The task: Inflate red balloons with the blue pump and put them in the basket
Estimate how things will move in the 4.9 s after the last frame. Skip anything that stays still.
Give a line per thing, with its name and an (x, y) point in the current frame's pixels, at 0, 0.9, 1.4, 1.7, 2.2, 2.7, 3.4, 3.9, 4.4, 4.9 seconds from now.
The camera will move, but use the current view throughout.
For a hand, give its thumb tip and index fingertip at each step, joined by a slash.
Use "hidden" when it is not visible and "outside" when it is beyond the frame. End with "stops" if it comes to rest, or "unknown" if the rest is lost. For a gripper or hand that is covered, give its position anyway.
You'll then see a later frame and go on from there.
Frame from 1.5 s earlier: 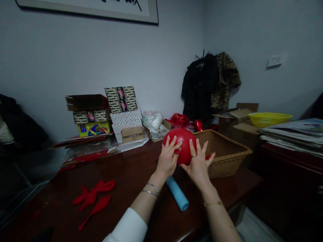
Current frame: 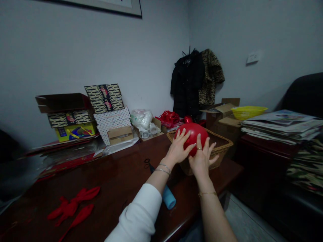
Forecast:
red balloon: (192, 138) (193, 145) stops
red balloon: (92, 193) (92, 193) (92, 193) (92, 193) (92, 193) (93, 195) (101, 207) (108, 205) (109, 206) (97, 209)
blue hand pump: (167, 194) (167, 194) (167, 194) (167, 194) (167, 194) (167, 194) (167, 194) (167, 194) (158, 187) (155, 185)
left hand: (193, 146)/(191, 132) (161, 156)/(157, 143) (117, 183)/(114, 169) (88, 206)/(86, 192) (75, 216)/(71, 204) (86, 202)/(90, 199) (97, 197)/(99, 200) (100, 210)/(94, 212) (104, 219)/(99, 221) (91, 208)/(93, 206)
right hand: (192, 153)/(200, 136) (172, 152)/(185, 138) (131, 180)/(134, 162) (124, 195)/(123, 176) (127, 199)/(123, 181) (125, 202)/(121, 183) (125, 199)/(122, 180) (140, 187)/(141, 171) (156, 191)/(159, 175) (156, 193)/(158, 181)

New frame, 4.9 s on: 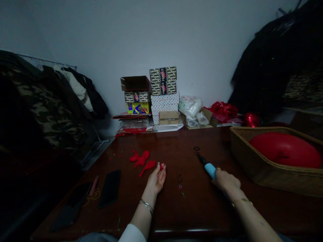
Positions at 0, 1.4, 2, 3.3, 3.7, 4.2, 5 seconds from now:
red balloon: (161, 167) hidden hidden (150, 162) (146, 157) (142, 158) (141, 159)
blue hand pump: (213, 173) (186, 176) (185, 176) (175, 180) (165, 185) (159, 187) (169, 205)
left hand: (160, 165)/(160, 164) (158, 157)/(162, 156) (157, 158)/(161, 156) (155, 159)/(158, 161) (149, 159)/(151, 163) (147, 158)/(149, 163) (145, 160)/(147, 163)
right hand: (215, 180)/(216, 171) (195, 188)/(187, 170) (192, 189)/(184, 169) (183, 191)/(178, 172) (172, 199)/(169, 178) (167, 201)/(165, 180) (181, 226)/(177, 198)

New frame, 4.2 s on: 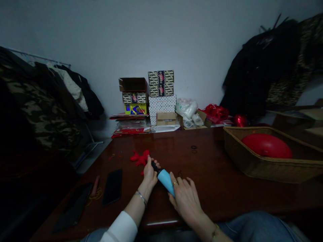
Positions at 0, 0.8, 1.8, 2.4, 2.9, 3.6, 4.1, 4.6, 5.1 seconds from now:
red balloon: (146, 156) (144, 157) (145, 158) (143, 155) (142, 155) (140, 155) (138, 157) (145, 160) (139, 156)
blue hand pump: (166, 180) (176, 194) (171, 188) (183, 199) (174, 188) (175, 193) (184, 197) (174, 187) (170, 188)
right hand: (173, 193)/(170, 174) (188, 212)/(182, 189) (180, 204)/(176, 183) (196, 220)/(188, 195) (185, 202)/(179, 182) (187, 211)/(180, 188) (197, 217)/(188, 192) (184, 201)/(178, 180) (181, 205)/(175, 183)

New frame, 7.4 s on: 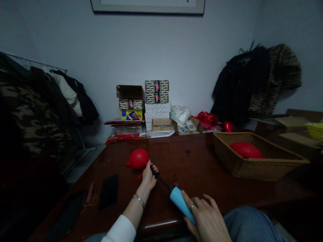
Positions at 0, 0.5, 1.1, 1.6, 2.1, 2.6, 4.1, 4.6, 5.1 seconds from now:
red balloon: (139, 159) (147, 160) (139, 158) (142, 159) (143, 159) (137, 157) (137, 160) (140, 159) (141, 159)
blue hand pump: (177, 198) (169, 186) (176, 197) (176, 194) (168, 185) (177, 197) (177, 197) (175, 192) (168, 187)
left hand: (151, 160)/(152, 165) (157, 163)/(158, 168) (151, 160)/(151, 165) (154, 162)/(155, 167) (155, 162)/(156, 167) (150, 160)/(150, 164) (150, 161)/(150, 165) (153, 162)/(154, 166) (155, 162)/(155, 168)
right hand: (190, 214)/(182, 192) (178, 200)/(173, 181) (190, 215)/(181, 192) (190, 211)/(181, 189) (176, 199)/(172, 180) (190, 215)/(182, 192) (190, 215)/(182, 192) (186, 208)/(179, 186) (177, 200)/(173, 181)

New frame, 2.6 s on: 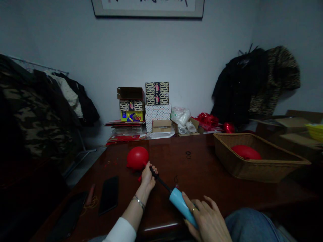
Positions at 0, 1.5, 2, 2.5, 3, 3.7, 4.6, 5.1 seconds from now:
red balloon: (138, 158) (137, 162) (140, 161) (141, 160) (136, 158) (146, 161) (139, 157) (148, 160)
blue hand pump: (177, 198) (177, 198) (175, 193) (169, 188) (181, 200) (171, 190) (183, 202) (173, 192)
left hand: (150, 162)/(151, 166) (150, 163)/(150, 167) (154, 163)/(154, 168) (156, 164)/(156, 169) (151, 161)/(150, 166) (159, 166)/(159, 171) (151, 162)/(151, 167) (159, 166)/(160, 172)
right hand: (191, 217)/(182, 194) (190, 217)/(182, 193) (187, 209)/(179, 188) (177, 202)/(173, 182) (196, 218)/(187, 196) (182, 204)/(176, 184) (198, 221)/(189, 199) (185, 206)/(178, 186)

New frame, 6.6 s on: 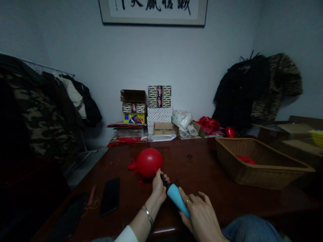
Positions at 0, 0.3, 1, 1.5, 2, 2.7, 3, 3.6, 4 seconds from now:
red balloon: (149, 163) (143, 163) (137, 160) (144, 162) (140, 165) (136, 164) (141, 164) (145, 166) (141, 162)
blue hand pump: (175, 194) (172, 194) (183, 207) (176, 196) (172, 195) (183, 206) (186, 205) (173, 193) (175, 197)
left hand: (160, 168)/(161, 174) (159, 167)/(160, 173) (151, 163)/(152, 168) (160, 167)/(160, 173) (156, 166)/(158, 173) (150, 163)/(153, 170) (150, 164)/(155, 170) (156, 167)/(160, 173) (152, 164)/(156, 171)
right hand: (186, 211)/(180, 189) (183, 210)/(178, 188) (201, 228)/(191, 203) (188, 213)/(181, 191) (183, 211)/(177, 190) (199, 227)/(190, 202) (201, 224)/(192, 200) (186, 208)/(179, 188) (188, 215)/(180, 192)

